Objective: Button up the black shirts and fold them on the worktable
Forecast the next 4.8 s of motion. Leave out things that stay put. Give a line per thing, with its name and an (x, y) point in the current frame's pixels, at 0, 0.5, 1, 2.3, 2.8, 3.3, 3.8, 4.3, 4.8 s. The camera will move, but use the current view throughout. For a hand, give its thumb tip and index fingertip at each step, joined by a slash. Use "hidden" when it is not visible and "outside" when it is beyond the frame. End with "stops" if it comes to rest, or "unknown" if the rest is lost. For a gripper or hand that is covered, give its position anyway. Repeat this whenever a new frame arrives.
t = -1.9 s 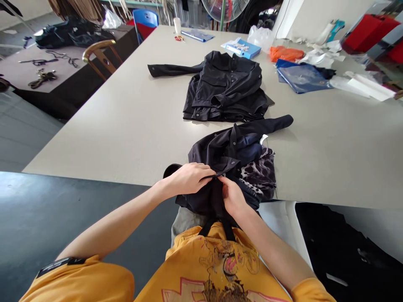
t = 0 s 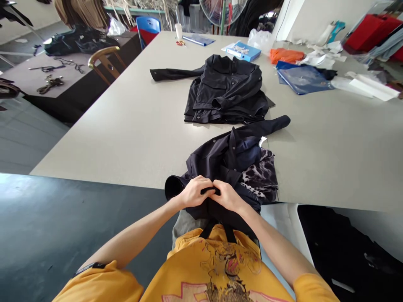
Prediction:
left hand: (215, 190)/(211, 193) (215, 189)/(212, 193) (214, 186)/(209, 191) (214, 188)/(208, 193) (214, 193)/(206, 197) (214, 192)/(207, 197) (215, 196)/(206, 201) (215, 190)/(208, 198) (213, 192)/(205, 198)
right hand: (209, 193)/(210, 194) (207, 196)/(205, 187) (207, 193)/(206, 191) (208, 196)/(207, 195) (206, 198)/(208, 199) (208, 199)/(210, 201) (207, 201)/(205, 201) (209, 199)/(211, 201) (206, 198)/(206, 201)

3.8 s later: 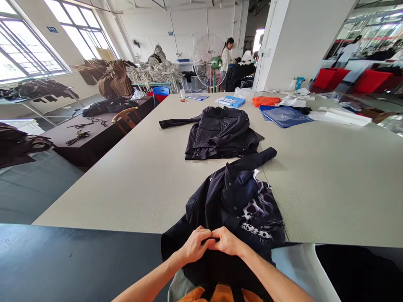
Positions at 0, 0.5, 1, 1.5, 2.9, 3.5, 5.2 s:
black button shirt with printed lining: (221, 211) (221, 209) (220, 207) (222, 199) (294, 17) (246, 182) (207, 190)
left hand: (215, 239)/(206, 246) (215, 232)/(209, 242) (213, 234)/(205, 242) (203, 224)/(196, 233) unknown
right hand: (207, 246)/(205, 246) (210, 243)/(212, 246) (206, 242)/(207, 246) (198, 232)/(205, 235) outside (279, 221)/(279, 218) (268, 191)/(263, 189)

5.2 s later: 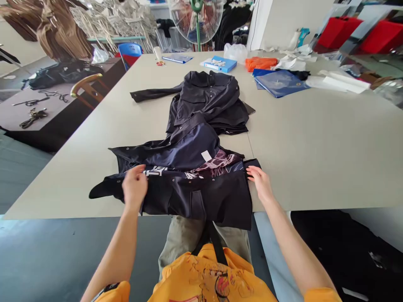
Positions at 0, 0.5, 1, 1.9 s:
right hand: (252, 169)/(248, 167) (231, 179)/(236, 170) (228, 174)/(232, 166) (232, 187)/(226, 184)

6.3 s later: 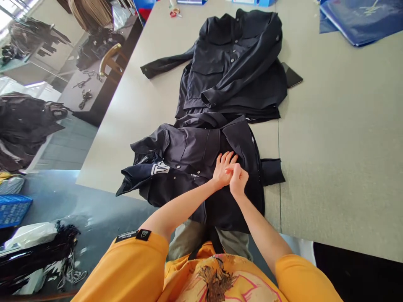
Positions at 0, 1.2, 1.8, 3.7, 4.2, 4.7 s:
left hand: (237, 167)/(238, 155) (226, 188)/(237, 178) (225, 192)/(235, 182) (259, 170)/(265, 172) (232, 162)/(238, 164) (220, 184)/(229, 178)
right hand: (242, 165)/(229, 171) (240, 172)/(244, 168) (234, 164)/(237, 165) unknown

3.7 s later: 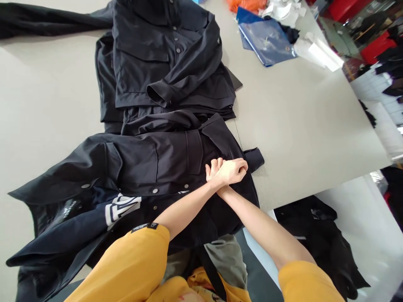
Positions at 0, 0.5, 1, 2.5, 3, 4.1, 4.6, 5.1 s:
black button shirt with printed lining: (164, 189) (165, 188) (168, 184) (171, 191) (167, 188) (167, 188) (167, 188) (171, 198)
black button shirt with chest pockets: (165, 50) (165, 50) (165, 50) (165, 50) (168, 54) (174, 67) (180, 69) (180, 69)
left hand: (234, 169)/(239, 170) (215, 170)/(221, 171) (202, 197)/(211, 187) (155, 216)/(165, 205) (162, 93)/(141, 78) (216, 93)/(216, 92) (171, 106)/(168, 98) (193, 178)/(199, 174)

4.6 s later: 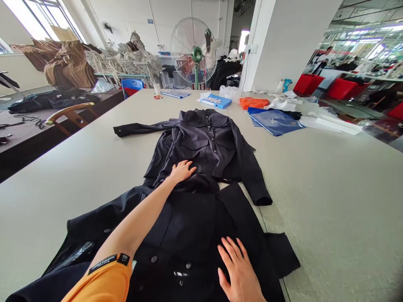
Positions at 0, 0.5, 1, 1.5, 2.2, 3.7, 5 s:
black button shirt with printed lining: (173, 250) (176, 271) (182, 254) (186, 255) (184, 243) (192, 259) (184, 253)
left hand: (196, 167)/(195, 162) (202, 243)/(210, 239) (168, 267)/(176, 254) (151, 291)/(169, 276) (87, 257)/(85, 238) outside (204, 287)/(209, 274)
right hand: (225, 265)/(217, 246) (229, 263)/(223, 246) (233, 276)/(225, 263) outside/(199, 289) (239, 272)/(237, 281) (262, 271)/(258, 258) (256, 274)/(253, 279)

